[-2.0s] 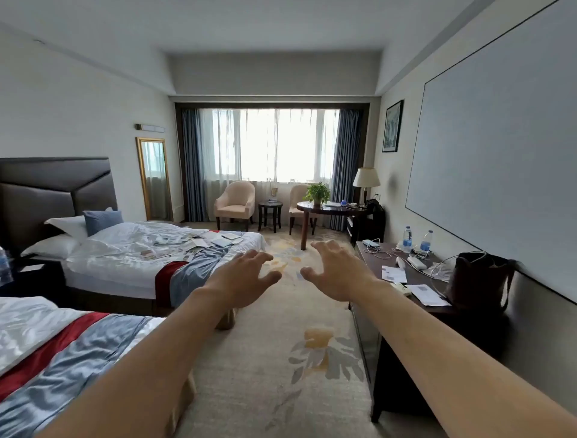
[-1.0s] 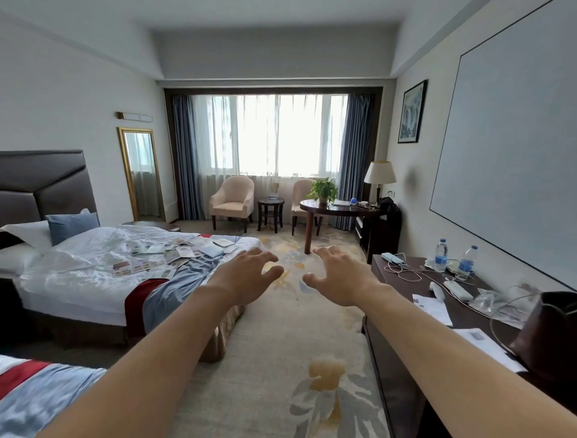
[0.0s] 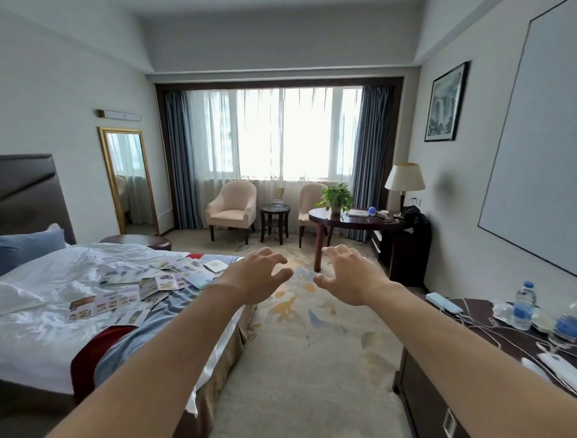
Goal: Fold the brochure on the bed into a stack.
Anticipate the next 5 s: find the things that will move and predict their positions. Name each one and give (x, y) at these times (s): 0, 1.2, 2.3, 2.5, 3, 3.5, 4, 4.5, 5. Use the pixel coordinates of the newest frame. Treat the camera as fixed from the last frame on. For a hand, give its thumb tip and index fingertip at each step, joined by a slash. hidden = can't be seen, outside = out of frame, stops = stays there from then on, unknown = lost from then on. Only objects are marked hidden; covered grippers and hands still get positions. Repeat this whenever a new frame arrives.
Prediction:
cherry blossom cover brochure: (129, 316) (129, 316) (129, 316) (129, 316) (129, 316) (129, 316) (129, 316) (132, 315) (137, 307)
left hand: (292, 267)/(287, 260) (291, 199)/(290, 199) (252, 183)/(250, 183) (231, 187)/(227, 188) (176, 215)/(168, 218) (149, 242)/(141, 245) (137, 284)/(130, 288) (131, 312)/(122, 319) (127, 298)/(136, 302)
right hand: (314, 274)/(324, 246) (299, 201)/(305, 192) (257, 186)/(258, 180) (235, 191)/(234, 186) (181, 219)/(172, 216) (159, 249)/(148, 244) (149, 286)/(140, 284) (145, 309)/(137, 308) (150, 309)/(140, 312)

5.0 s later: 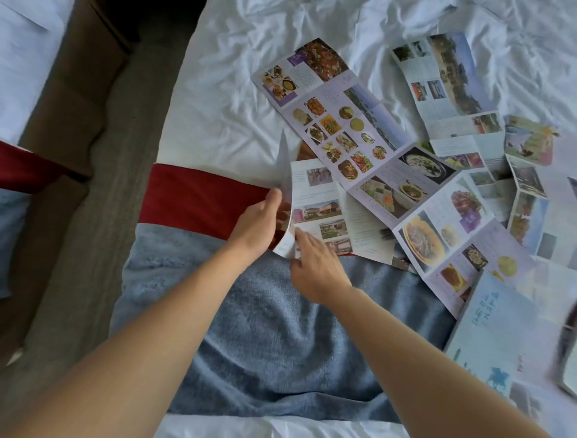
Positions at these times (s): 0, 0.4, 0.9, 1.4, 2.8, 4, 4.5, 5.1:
cherry blossom cover brochure: (317, 206) (311, 202) (314, 209) (296, 228) (366, 232) (291, 258) (310, 263) (330, 270)
left hand: (281, 190)/(298, 214) (304, 244)/(272, 225) (292, 240)/(294, 228) (267, 256)/(260, 257) (349, 255)/(323, 239) (229, 264)/(203, 242) (267, 257)/(247, 243) (319, 288)/(300, 263)
right hand: (295, 261)/(290, 232) (333, 249)/(357, 222) (332, 250)/(354, 222) (307, 257)/(330, 236) (443, 239)/(410, 242) (326, 287)/(351, 253) (340, 265)/(339, 258) (350, 279)/(355, 266)

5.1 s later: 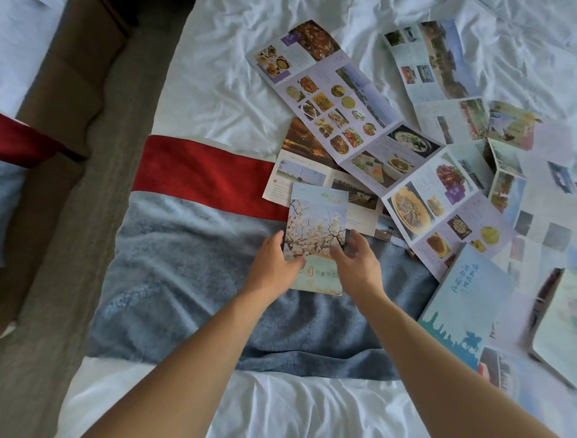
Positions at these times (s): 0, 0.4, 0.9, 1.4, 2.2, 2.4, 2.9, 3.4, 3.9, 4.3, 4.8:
cherry blossom cover brochure: (316, 238) (268, 272) (223, 295) (223, 293) (255, 240) stops
purple food brochure with crab cover: (374, 149) (374, 149) (374, 149) (374, 149) (374, 149) (374, 149) (374, 149) (374, 153) (381, 172) (358, 180) (328, 165)
left hand: (304, 253)/(287, 232) (244, 261)/(237, 246) (231, 321)/(220, 263) (233, 324)/(227, 264) (299, 236)/(298, 210) (312, 220)/(310, 199) (354, 204)/(353, 188) (338, 198)/(346, 171) (360, 215)/(366, 190) (353, 233)/(358, 225) (307, 171)/(306, 164)
right hand: (333, 244)/(339, 234) (280, 287)/(291, 245) (225, 320)/(235, 263) (224, 318)/(237, 260) (313, 253)/(331, 204) (334, 236)/(351, 191) (368, 220)/(374, 188) (360, 233)/(377, 187) (383, 209)/(414, 190) (407, 225)/(428, 204) (347, 154)/(359, 154)

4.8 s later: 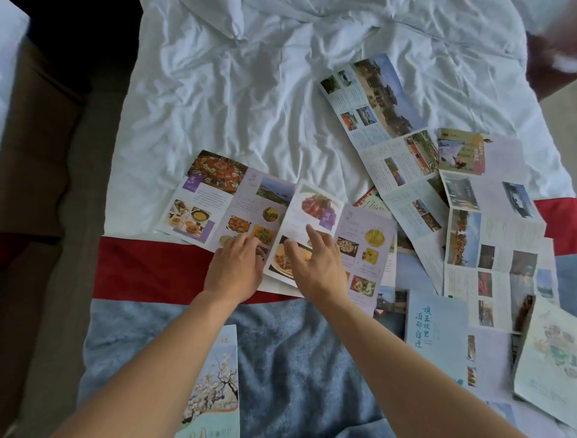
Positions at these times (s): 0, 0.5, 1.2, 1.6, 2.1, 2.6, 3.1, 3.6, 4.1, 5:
purple food brochure with crab cover: (284, 230) (275, 230) (266, 230) (282, 241) (284, 243) (305, 234) (331, 258) (331, 261) (296, 286) (213, 378)
left hand: (257, 255)/(257, 245) (222, 246)/(208, 226) (188, 212)/(143, 198) (219, 233)/(208, 219) (201, 236)/(203, 228) (264, 235)/(264, 239) (310, 267)/(299, 250) (322, 265)/(307, 235) (279, 303)/(276, 273) (181, 414)/(183, 379)
right hand: (289, 241)/(307, 227) (280, 265)/(295, 244) (272, 264)/(292, 241) (265, 264)/(282, 245) (284, 259)/(312, 236) (359, 257)/(366, 254) (350, 273)/(366, 246) (346, 275)/(358, 239) (316, 304)/(316, 265) (225, 401)/(222, 361)

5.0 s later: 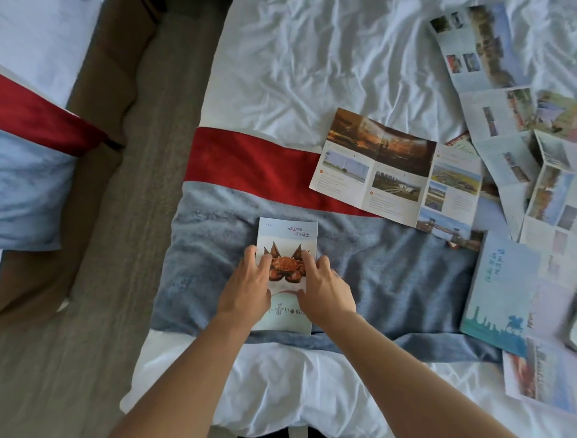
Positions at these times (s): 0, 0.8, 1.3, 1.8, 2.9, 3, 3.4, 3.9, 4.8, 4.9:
purple food brochure with crab cover: (286, 274) (285, 277) (286, 276) (293, 262) stops
light blue brochure with teal skyline: (500, 294) (500, 294) (500, 294) (500, 294) (494, 284) (491, 285) (489, 282) (501, 255) (488, 218) (487, 215)
pale green illustrated brochure: outside outside outside outside outside outside outside outside (575, 303) (557, 305)
left hand: (263, 290)/(268, 261) (269, 286)/(288, 246) (297, 268)/(300, 246) (425, 265)/(422, 247) (552, 335)/(519, 263) (543, 336)/(520, 265) (538, 332)/(528, 265) (550, 303)/(541, 241) (536, 253)/(522, 199) (534, 250)/(523, 195)
right hand: (303, 288)/(305, 254) (293, 289)/(294, 249) (306, 272)/(306, 251) (451, 280)/(461, 257) (568, 304)/(569, 294) outside outside outside outside outside

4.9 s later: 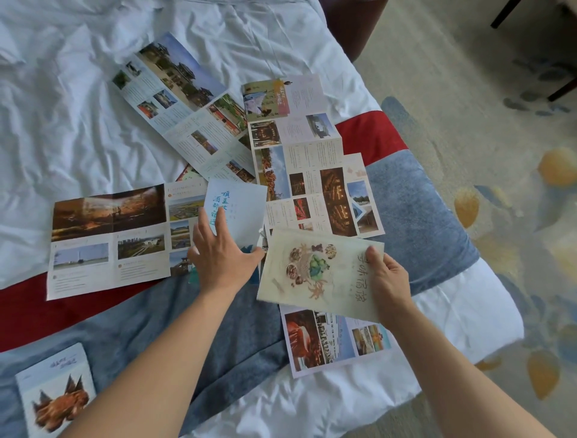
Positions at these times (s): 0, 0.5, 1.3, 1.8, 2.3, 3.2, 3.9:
light blue brochure with teal skyline: (231, 230) (261, 237) (267, 261) (256, 259) (258, 252) (257, 260) (268, 277)
pale green illustrated brochure: (320, 274) (311, 301) (302, 315) (289, 310) (290, 311) (299, 300) (297, 286)
left hand: (260, 249)/(221, 212) (267, 270)/(251, 217) (264, 303)/(269, 239) (255, 293)/(252, 236) (258, 289)/(256, 234) (264, 291)/(254, 244) (261, 272)/(240, 249)
right hand: (368, 249)/(357, 260) (345, 264)/(337, 280) (333, 273)/(323, 278) (319, 266)/(308, 267) (313, 256)/(304, 261) (345, 244)/(327, 250) (281, 245)/(285, 246)

